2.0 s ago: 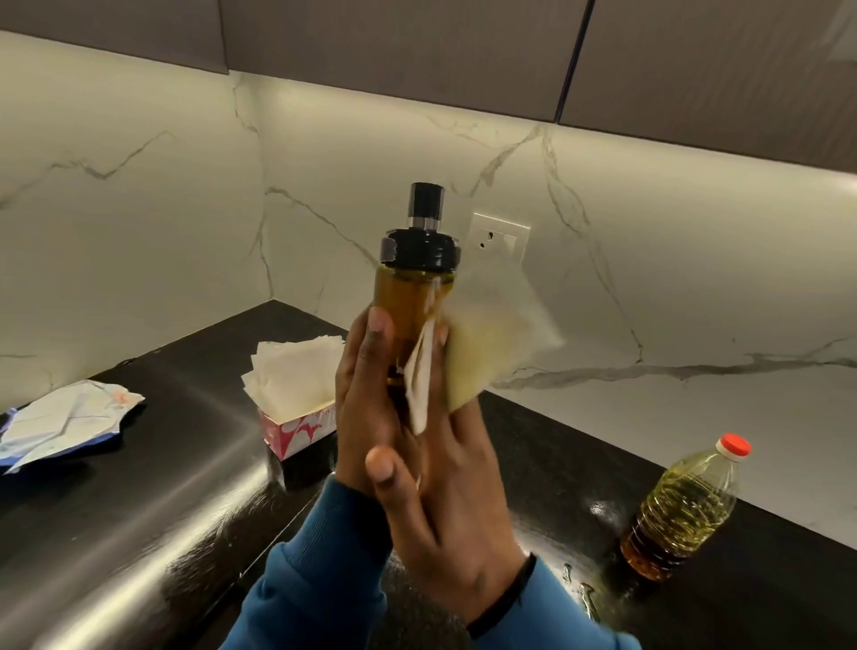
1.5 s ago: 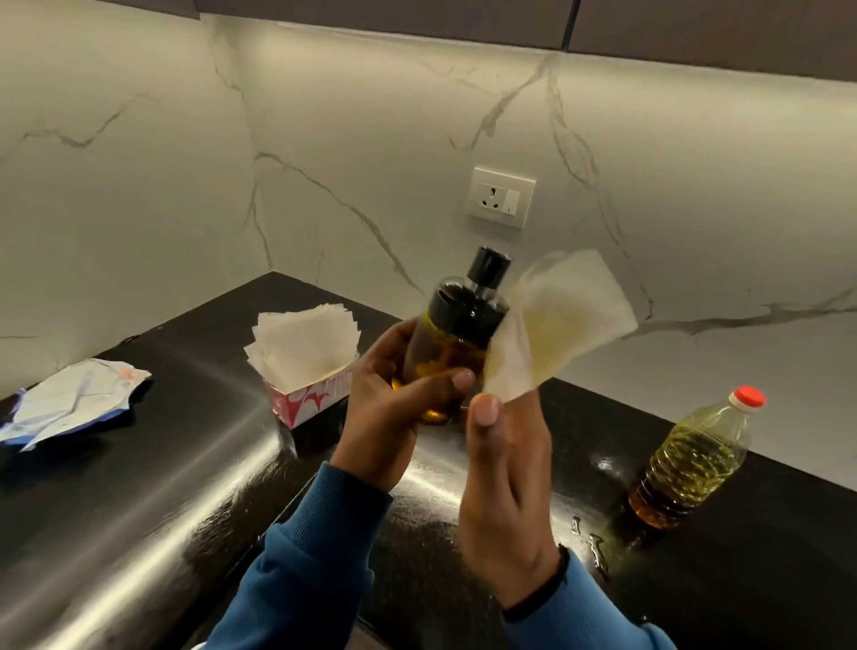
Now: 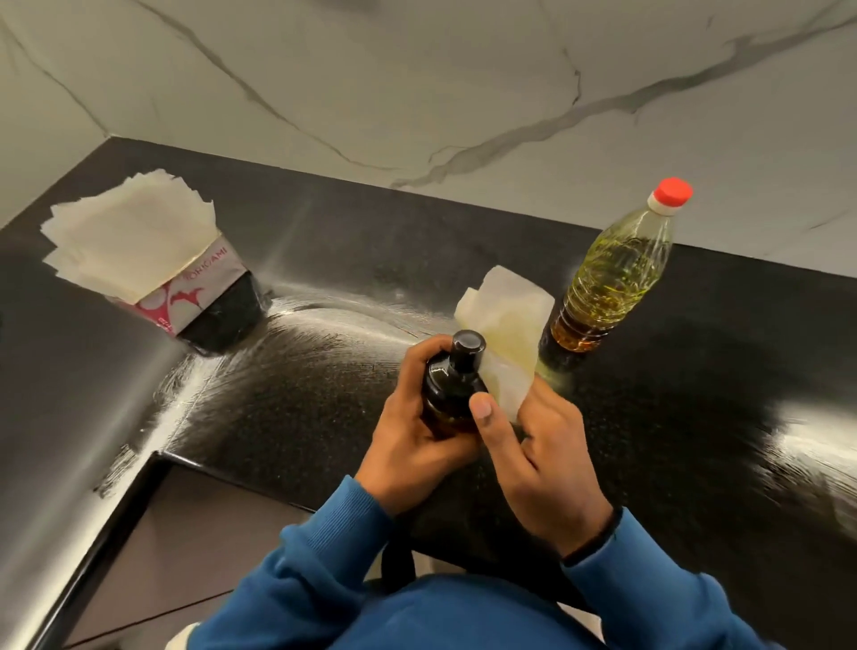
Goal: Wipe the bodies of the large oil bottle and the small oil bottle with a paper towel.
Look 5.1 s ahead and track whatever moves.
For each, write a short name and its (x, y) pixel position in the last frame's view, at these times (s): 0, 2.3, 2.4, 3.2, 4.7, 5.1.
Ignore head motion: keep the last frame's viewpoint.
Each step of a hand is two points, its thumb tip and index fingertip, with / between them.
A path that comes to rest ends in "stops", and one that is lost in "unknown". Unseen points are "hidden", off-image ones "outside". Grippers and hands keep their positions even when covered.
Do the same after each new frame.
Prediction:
small oil spray bottle with black cap: (451, 386) hidden (691, 431) (670, 450) (400, 369) (385, 362)
oil-stained paper towel: (506, 328) (625, 422) (626, 440) (627, 273) (425, 291) (394, 307)
right hand: (481, 390)/(465, 349) (627, 552)/(580, 439) (650, 563)/(592, 457) (676, 367)/(612, 289) (410, 329)/(414, 322) (396, 325)/(417, 316)

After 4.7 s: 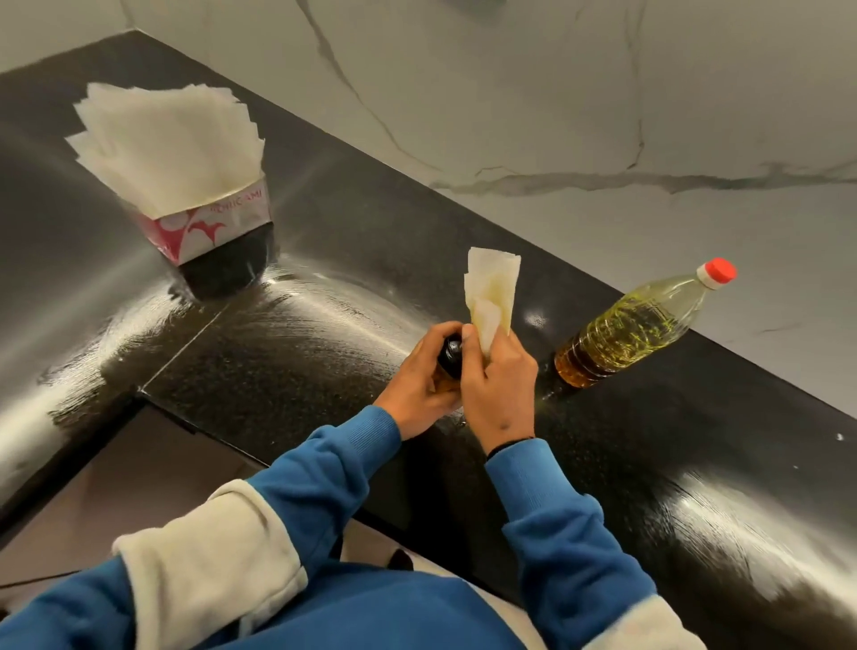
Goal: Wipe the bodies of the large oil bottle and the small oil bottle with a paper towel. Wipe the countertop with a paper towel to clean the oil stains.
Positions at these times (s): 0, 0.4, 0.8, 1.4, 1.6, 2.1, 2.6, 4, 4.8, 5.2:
small oil spray bottle with black cap: (450, 362) (448, 352) (440, 339) (438, 339) (452, 332) (488, 301) (511, 294) (504, 302) stops
oil-stained paper towel: (491, 295) (462, 301) (474, 258) (440, 282) (467, 256) (520, 308) (544, 298) (499, 382) (543, 431) (571, 439)
left hand: (468, 390)/(469, 331) (465, 379)/(467, 319) (458, 368)/(461, 300) (462, 364)/(467, 295) (471, 364)/(473, 299) (498, 333)/(495, 275) (513, 322)/(516, 273) (461, 433)/(453, 372) (558, 449)/(540, 445) (500, 425)/(486, 399)
right hand: (470, 326)/(468, 321) (463, 319)/(479, 316) (467, 306)/(465, 291) (459, 320)/(462, 298) (475, 280)/(460, 292) (515, 320)/(500, 310) (525, 311)/(514, 298) (451, 397)/(482, 377) (551, 449)/(584, 403) (587, 444)/(577, 427)

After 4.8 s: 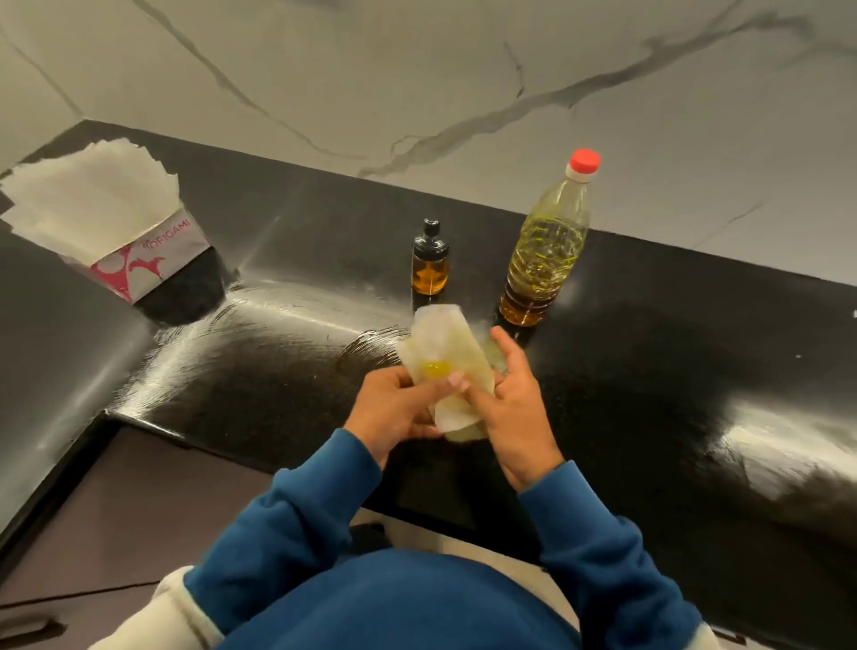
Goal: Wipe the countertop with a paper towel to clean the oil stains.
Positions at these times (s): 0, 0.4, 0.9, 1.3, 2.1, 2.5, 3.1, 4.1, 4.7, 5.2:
oil-stained paper towel: (446, 365) (491, 370) (412, 341) (319, 382) (298, 308) (257, 325) (392, 352) (147, 370) (279, 262) (186, 330)
left hand: (457, 377)/(452, 380) (410, 370)/(397, 350) (251, 386)/(227, 367) (237, 368)/(210, 340) (234, 380)/(191, 334) (226, 367)/(187, 334) (234, 380)/(205, 337) (88, 426)/(73, 373) (146, 360)/(133, 326) (136, 366)/(114, 326)
right hand: (455, 380)/(484, 329) (510, 371)/(494, 356) (375, 369)/(409, 331) (293, 431)/(303, 376) (259, 339)/(290, 299) (220, 355)/(250, 314) (342, 363)/(399, 339) (107, 402)/(145, 356) (236, 281)/(279, 256) (150, 360)/(180, 322)

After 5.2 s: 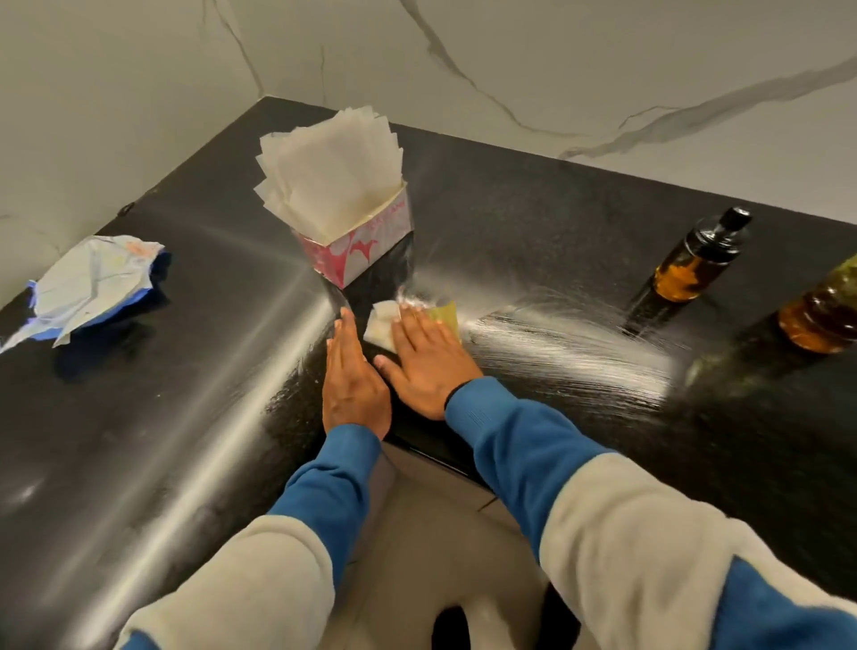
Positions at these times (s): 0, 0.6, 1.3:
oil-stained paper towel: (408, 323) (545, 285) (573, 300)
left hand: (358, 360)/(339, 314) (375, 354)/(371, 322) (369, 355)/(367, 322)
right hand: (379, 355)/(396, 313) (495, 303)/(534, 277) (535, 325)/(564, 291)

